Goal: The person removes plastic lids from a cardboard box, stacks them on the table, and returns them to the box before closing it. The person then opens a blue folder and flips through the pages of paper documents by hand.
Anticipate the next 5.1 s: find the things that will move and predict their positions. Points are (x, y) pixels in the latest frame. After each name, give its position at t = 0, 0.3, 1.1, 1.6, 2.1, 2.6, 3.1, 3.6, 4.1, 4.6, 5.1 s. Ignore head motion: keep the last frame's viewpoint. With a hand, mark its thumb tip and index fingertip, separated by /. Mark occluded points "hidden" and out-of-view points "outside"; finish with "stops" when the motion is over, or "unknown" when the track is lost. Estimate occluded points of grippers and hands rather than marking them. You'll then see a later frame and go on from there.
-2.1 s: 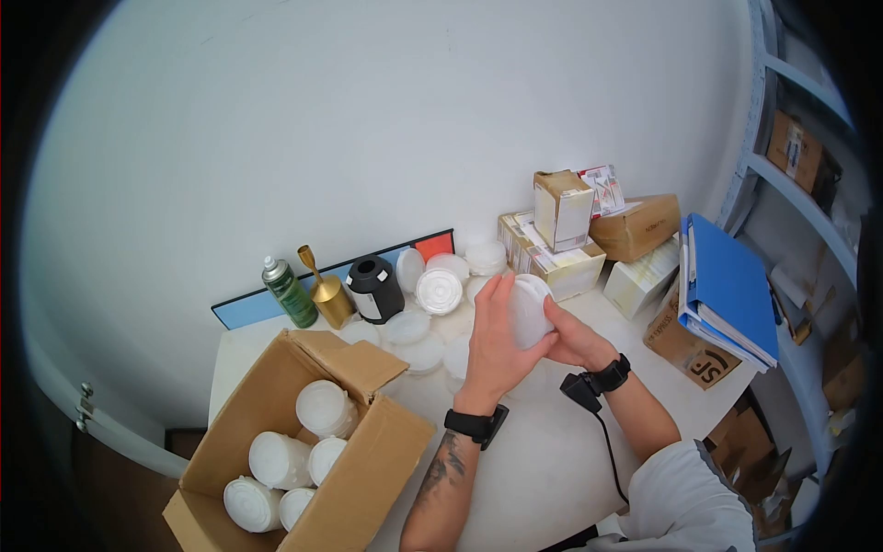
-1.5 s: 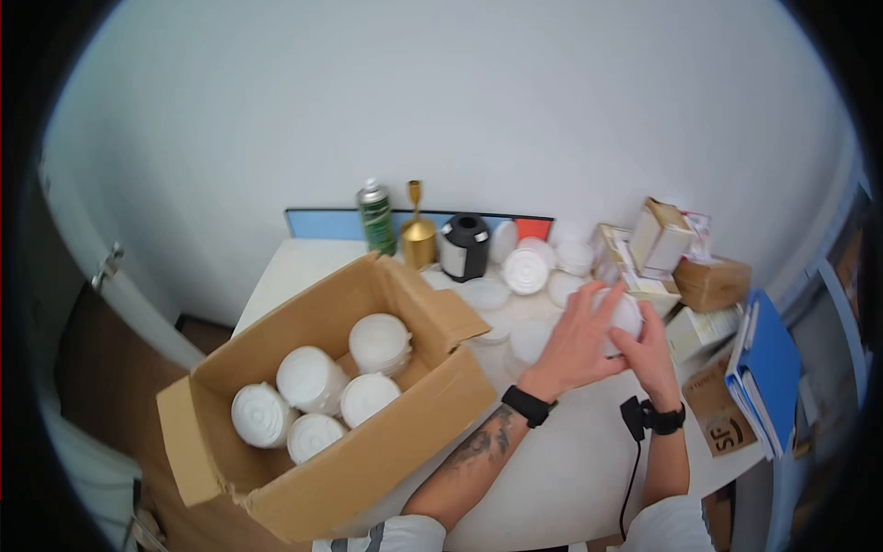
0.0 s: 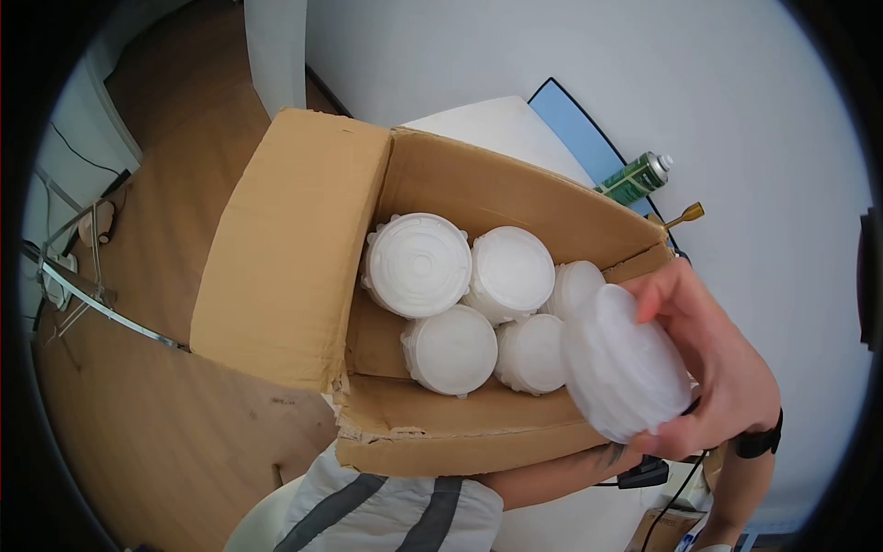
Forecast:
stack of translucent plastic lids: (624, 364) (476, 350) (469, 346) stops
stack of translucent plastic lids: hidden hidden hidden (684, 482) (654, 486) (672, 474) (691, 441) (692, 437) (691, 444) (716, 452) (707, 443)
translucent plastic lid: hidden hidden hidden hidden (637, 448) (678, 437) hidden hidden hidden hidden hidden
left hand: (715, 343)/(715, 370) (681, 303)/(686, 326) (593, 244)/(600, 258) (719, 406)/(716, 397) (623, 464)/(655, 438) (682, 438)/(680, 429) (710, 412)/(705, 418) (720, 411)/(710, 429) (721, 409)/(706, 437) (645, 417)/(661, 398) (732, 416)/(721, 433)
right hand: (636, 448)/(650, 307) (501, 401)/(520, 321) (526, 390)/(542, 375) (696, 461)/(708, 461) (642, 493)/(659, 485) (678, 480)/(680, 474) (705, 440)/(703, 426) (694, 440)/(713, 426) (677, 453)/(714, 428) (710, 457)/(732, 447) (694, 457)/(736, 436)

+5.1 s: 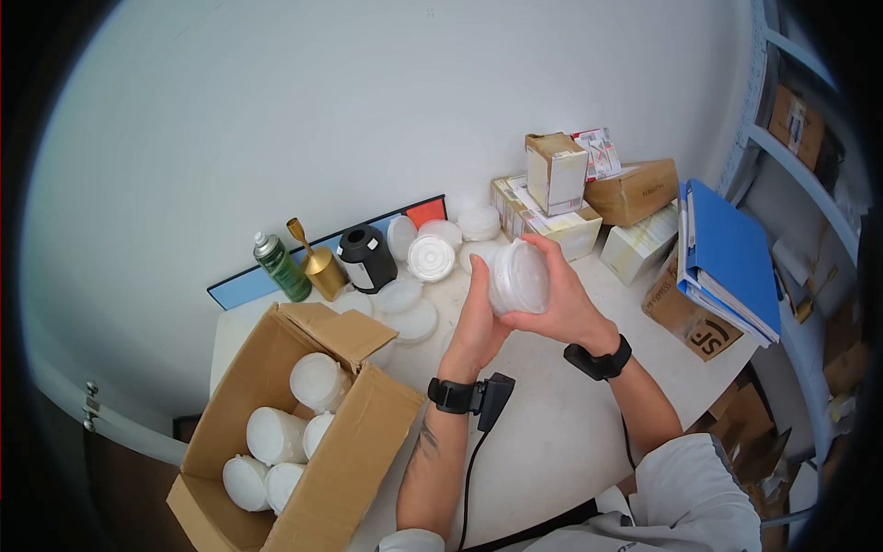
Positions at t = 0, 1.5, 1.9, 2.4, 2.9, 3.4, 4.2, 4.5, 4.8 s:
stack of translucent plastic lids: (519, 279) (305, 440) (314, 443) (316, 449) (312, 451) (310, 444) stops
stack of translucent plastic lids: hidden hidden hidden hidden hidden hidden (456, 325) (490, 303) (494, 282)
translucent plastic lid: hidden hidden hidden hidden hidden hidden (521, 301) (534, 246) (504, 274)
left hand: (474, 254)/(520, 250) (509, 271)/(533, 258) (475, 292)/(486, 293) (400, 312)/(409, 311) (365, 322)/(372, 319) (474, 273)/(465, 264) (487, 332)/(468, 315) (484, 292)/(480, 281) (478, 271)/(480, 260)
right hand: (506, 320)/(525, 234) (296, 440)/(296, 394) (300, 445)/(310, 409) (304, 445)/(309, 427) (301, 444)/(301, 417) (517, 285)/(525, 254) (514, 297)/(524, 282) (535, 238)/(533, 238) (504, 260)/(507, 253)

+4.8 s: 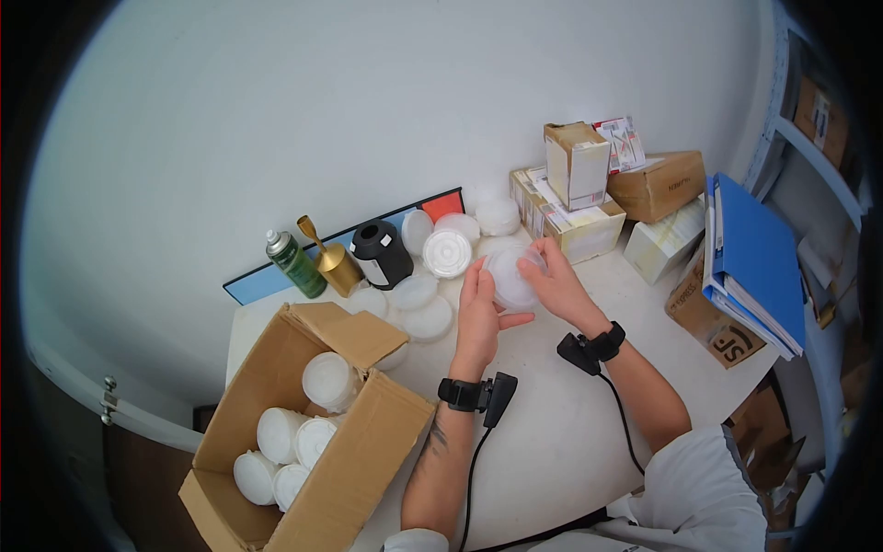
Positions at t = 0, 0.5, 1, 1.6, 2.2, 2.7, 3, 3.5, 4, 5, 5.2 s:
stack of translucent plastic lids: (512, 279) (467, 272) (434, 274) (468, 263) (473, 266) (483, 243) (330, 286) (317, 374) stops
white ribbed plastic lids: (447, 253) (447, 253) (464, 234) (462, 261) hidden hidden hidden hidden hidden hidden hidden
stack of translucent plastic lids: hidden hidden hidden hidden hidden hidden hidden hidden (419, 296) (500, 402) (500, 402)
left hand: (493, 271)/(495, 258) (434, 278)/(447, 272) (396, 287)/(410, 285) (421, 273)/(443, 264) (424, 268)/(444, 262) (426, 274)/(436, 268) (428, 280)/(450, 275) (419, 288)/(438, 276) (402, 280)/(439, 269) (499, 351)/(491, 336) (500, 380)/(485, 341)
right hand: (520, 259)/(524, 251) (474, 237)/(479, 225) (472, 226)/(480, 222) (471, 250)/(467, 246) (456, 301)/(454, 233) (450, 283)/(461, 222) (298, 368)/(255, 284) (310, 398)/(288, 386) (471, 260)/(480, 241) (516, 231)/(519, 236) (519, 232)/(521, 243)

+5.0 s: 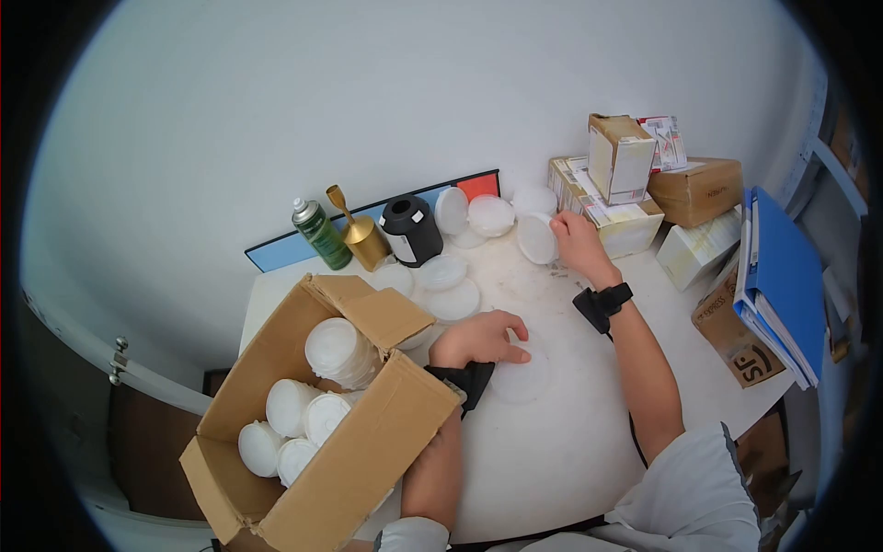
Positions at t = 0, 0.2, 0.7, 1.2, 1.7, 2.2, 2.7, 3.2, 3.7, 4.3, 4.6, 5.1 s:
stack of translucent plastic lids: (537, 237) (539, 245) (542, 239) (532, 221) (497, 244) (488, 250) (493, 245) (445, 215) (212, 396) (255, 434) (239, 450) (250, 451)
translucent plastic lids: (443, 272) (443, 272) (440, 273) (448, 254) (479, 247) hidden hidden hidden hidden hidden hidden hidden
left hand: (525, 343)/(518, 326) (522, 373)/(511, 330) (473, 287)/(455, 257) (450, 257)/(433, 246) (448, 241)/(477, 231) (447, 240)/(483, 225) (439, 242)/(478, 220) (395, 240)/(457, 216) (368, 275)/(404, 259) (315, 314)/(340, 300) (293, 333)/(314, 321) (265, 360)/(280, 350)
right hand: (553, 220)/(556, 226) (556, 222)/(557, 233) (534, 236)/(552, 241) (543, 220)/(546, 218) (510, 230)/(503, 235) (498, 244)/(493, 225) (496, 285)/(498, 247) (447, 253)/(441, 213) (248, 443)/(187, 398) (273, 451)/(244, 427) (257, 469)/(225, 447) (266, 474)/(234, 442)

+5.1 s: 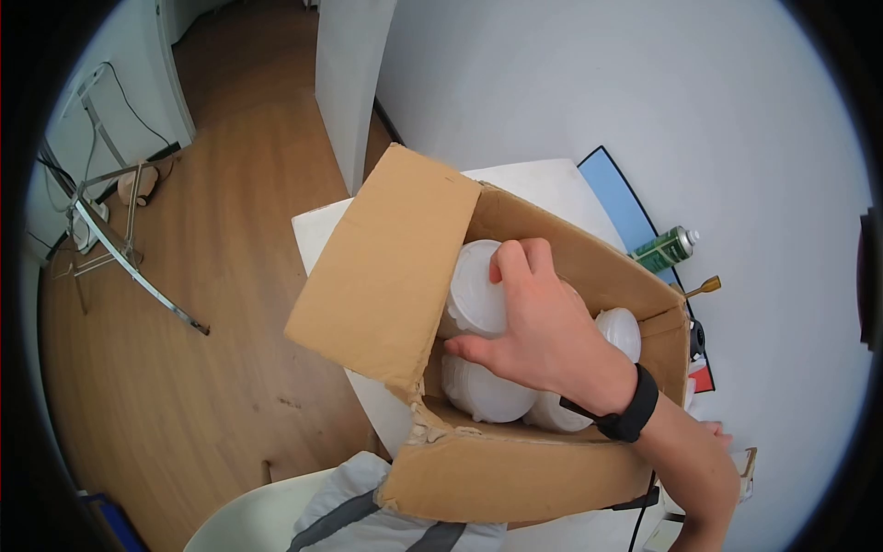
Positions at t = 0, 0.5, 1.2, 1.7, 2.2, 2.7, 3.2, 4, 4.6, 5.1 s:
stack of translucent plastic lids: hidden hidden (608, 498) (632, 532) (668, 493) (669, 495) (745, 430) (560, 311) (545, 295) (545, 295)
translucent plastic lids: hidden hidden (637, 426) (632, 487) (681, 490) hidden hidden hidden hidden hidden
translucent plastic lid: (712, 514) (712, 514) (712, 514) (712, 514) hidden hidden hidden hidden (647, 504) (652, 503)
left hand: (584, 261)/(582, 266) (712, 418)/(707, 413) (629, 471)/(650, 432) (647, 490)/(654, 468) (706, 464)/(692, 476) (711, 463)/(689, 480) (721, 464)/(710, 459) (678, 412)/(679, 387) (637, 473)/(651, 442) (615, 489)/(640, 453)
right hand: (472, 340)/(509, 274) (748, 424)/(762, 410) (600, 512)/(636, 491) (642, 534)/(650, 524) (661, 509)/(690, 501) (661, 501)/(692, 499) (717, 465)/(770, 423) (601, 351)/(631, 317) (623, 513)/(654, 496) (635, 508)/(653, 496)

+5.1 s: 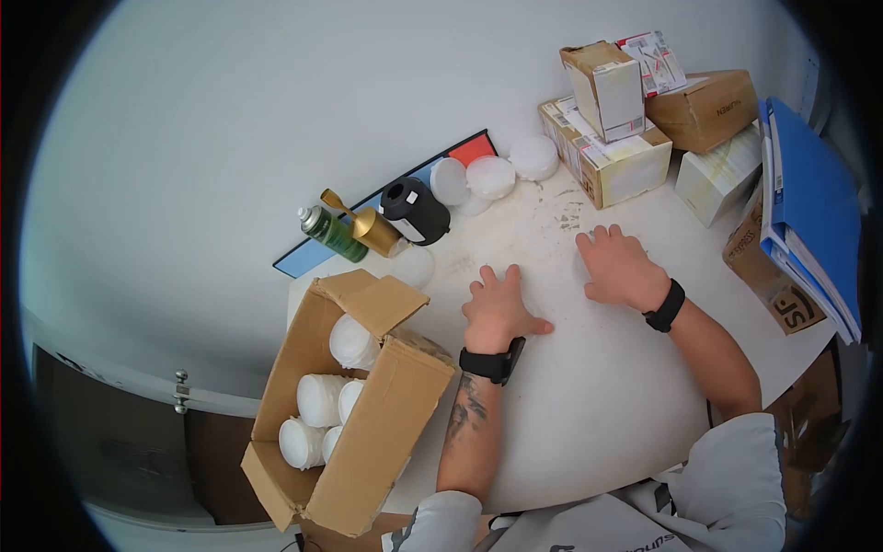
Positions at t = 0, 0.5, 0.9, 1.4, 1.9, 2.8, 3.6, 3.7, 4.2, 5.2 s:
stack of translucent plastic lids: (499, 299) (538, 242) (541, 238) (534, 248) (538, 252) (528, 247) (543, 226) (543, 251) (525, 268) (521, 255)
translucent plastic lid: (593, 262) (595, 204) (543, 237) hidden hidden hidden hidden hidden hidden hidden
translucent plastic lid: (410, 266) (410, 266) (410, 266) (410, 266) (438, 266) (509, 255) (526, 265) (521, 265) (503, 275) hidden
left hand: (538, 328)/(511, 280) (521, 234)/(519, 216) (504, 223)/(515, 210) (497, 222)/(493, 213) (464, 279)/(429, 270) (473, 218)/(520, 201) (494, 218)/(506, 216) (488, 217)/(493, 213) (483, 218)/(496, 215) (466, 212)/(526, 202)
right hand: (599, 283)/(594, 250) (602, 207)/(593, 189) (566, 214)/(548, 214) (551, 219)/(537, 232) (550, 227)/(532, 239) (531, 282)/(534, 224) (544, 275)/(557, 198) (541, 299)/(541, 223) (525, 305)/(524, 243) (533, 292)/(538, 229)

